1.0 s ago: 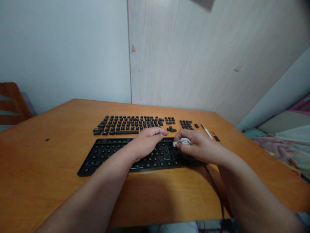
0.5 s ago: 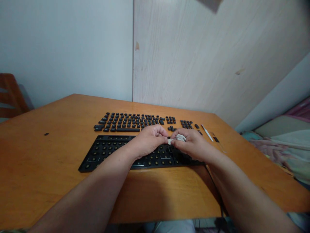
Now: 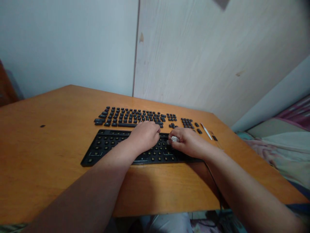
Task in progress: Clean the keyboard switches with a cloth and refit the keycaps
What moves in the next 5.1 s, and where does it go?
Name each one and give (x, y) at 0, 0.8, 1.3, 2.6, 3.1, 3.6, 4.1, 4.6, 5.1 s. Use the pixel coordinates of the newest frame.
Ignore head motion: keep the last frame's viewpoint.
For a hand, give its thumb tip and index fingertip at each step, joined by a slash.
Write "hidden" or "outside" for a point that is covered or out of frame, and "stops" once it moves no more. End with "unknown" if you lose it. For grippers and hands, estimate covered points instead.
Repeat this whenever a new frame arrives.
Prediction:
small crumpled white cloth: (174, 139) (172, 145) (171, 138) (169, 140) (171, 136) (173, 138) (172, 146) (178, 141) (175, 145)
right hand: (175, 143)/(172, 144) (173, 148)/(173, 149) (172, 142)/(172, 143) (170, 142)/(170, 144) (171, 141)/(170, 141) (173, 142)/(173, 143) (174, 150)/(175, 151) (177, 145)/(176, 146) (176, 148)/(177, 150)

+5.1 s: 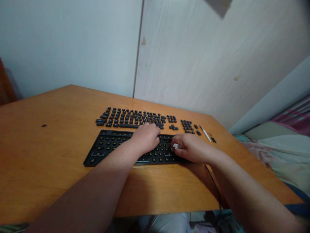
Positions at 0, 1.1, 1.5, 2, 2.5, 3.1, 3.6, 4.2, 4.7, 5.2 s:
small crumpled white cloth: (176, 146) (189, 160) (185, 165) (184, 164) (183, 164) (184, 165) (186, 159) (188, 161) (184, 149) (178, 151)
left hand: (158, 138)/(158, 136) (158, 139)/(159, 142) (158, 149)/(159, 153) (162, 152)/(162, 158) (163, 150)/(161, 156) (164, 149)/(165, 156) (164, 149)/(166, 156) (164, 150)/(165, 157) (160, 136)/(156, 143) (155, 136)/(154, 139)
right hand: (177, 149)/(177, 151) (188, 164)/(174, 156) (185, 168)/(173, 161) (184, 166)/(171, 160) (184, 167)/(172, 161) (184, 167)/(172, 162) (189, 162)/(177, 158) (190, 165)/(177, 162) (184, 153)/(179, 152) (179, 154)/(176, 156)

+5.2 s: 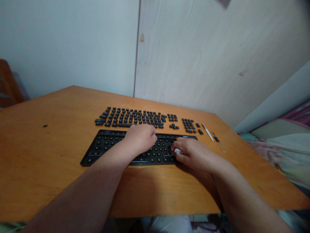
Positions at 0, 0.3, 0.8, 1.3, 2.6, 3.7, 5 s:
right hand: (179, 154)/(176, 156) (180, 152)/(176, 153) (177, 152)/(172, 153) (177, 152)/(173, 153) (173, 151)/(168, 152) (179, 153)/(175, 155) (179, 150)/(174, 150)

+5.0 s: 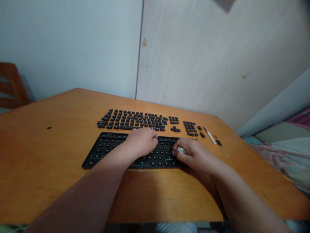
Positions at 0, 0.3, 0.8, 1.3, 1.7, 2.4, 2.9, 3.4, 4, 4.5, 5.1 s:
small crumpled white cloth: (181, 151) (189, 144) (190, 158) (188, 162) (185, 163) (189, 156) (188, 153) (187, 155) (184, 159) (183, 159) (187, 156)
left hand: (155, 140)/(155, 144) (155, 140)/(155, 144) (159, 141)/(162, 143) (161, 144)/(164, 146) (161, 144)/(165, 147) (164, 146)/(168, 146) (166, 149)/(171, 149) (164, 147)/(168, 148) (162, 156)/(166, 158) (163, 159)/(165, 161) (163, 155)/(164, 160)
right hand: (180, 153)/(175, 153) (184, 148)/(182, 149) (188, 162)/(177, 156) (188, 165)/(177, 160) (186, 166)/(173, 158) (189, 160)/(179, 155) (187, 157)/(183, 153) (186, 159)/(179, 156) (181, 164)/(176, 162) (180, 164)/(176, 163) (184, 161)/(180, 160)

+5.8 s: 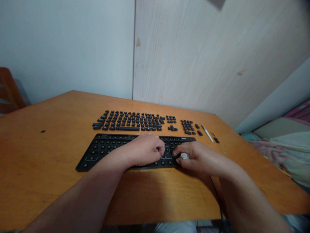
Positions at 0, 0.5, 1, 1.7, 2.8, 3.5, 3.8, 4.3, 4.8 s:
small crumpled white cloth: (184, 156) (184, 158) (182, 159) (184, 154) (173, 159) (172, 154) (172, 154) (157, 154) (149, 155)
left hand: (156, 154)/(160, 158) (156, 155)/(161, 158) (156, 155)/(161, 159) (156, 152)/(160, 157) (154, 140)/(157, 143) (136, 103)/(139, 104) (118, 105)/(119, 108) (111, 117)/(114, 119) (116, 121)/(119, 123)
right hand: (183, 161)/(174, 161) (182, 163)/(173, 162) (181, 164)/(172, 164) (181, 160)/(176, 158) (174, 162)/(170, 164) (170, 160)/(168, 157) (167, 159)/(168, 159) (153, 161)/(153, 161) (148, 159)/(147, 158)

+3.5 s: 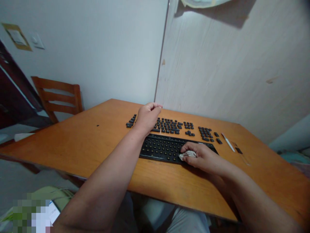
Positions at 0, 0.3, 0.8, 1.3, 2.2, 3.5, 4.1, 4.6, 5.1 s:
small crumpled white cloth: (188, 155) (189, 154) (175, 151) (168, 152) (165, 154) (154, 152) (145, 152) stops
left hand: (160, 109)/(162, 109) (146, 109)/(147, 112) (140, 119)/(141, 120) (143, 122)/(144, 124) (145, 126)/(146, 129) stops
right hand: (186, 159)/(184, 157) (184, 158)/(185, 158) (172, 156)/(171, 157) (167, 155)/(166, 155) (166, 156)/(163, 157) (156, 154)/(156, 156) (146, 153)/(146, 154) (147, 154)/(147, 155) (149, 154)/(148, 155)

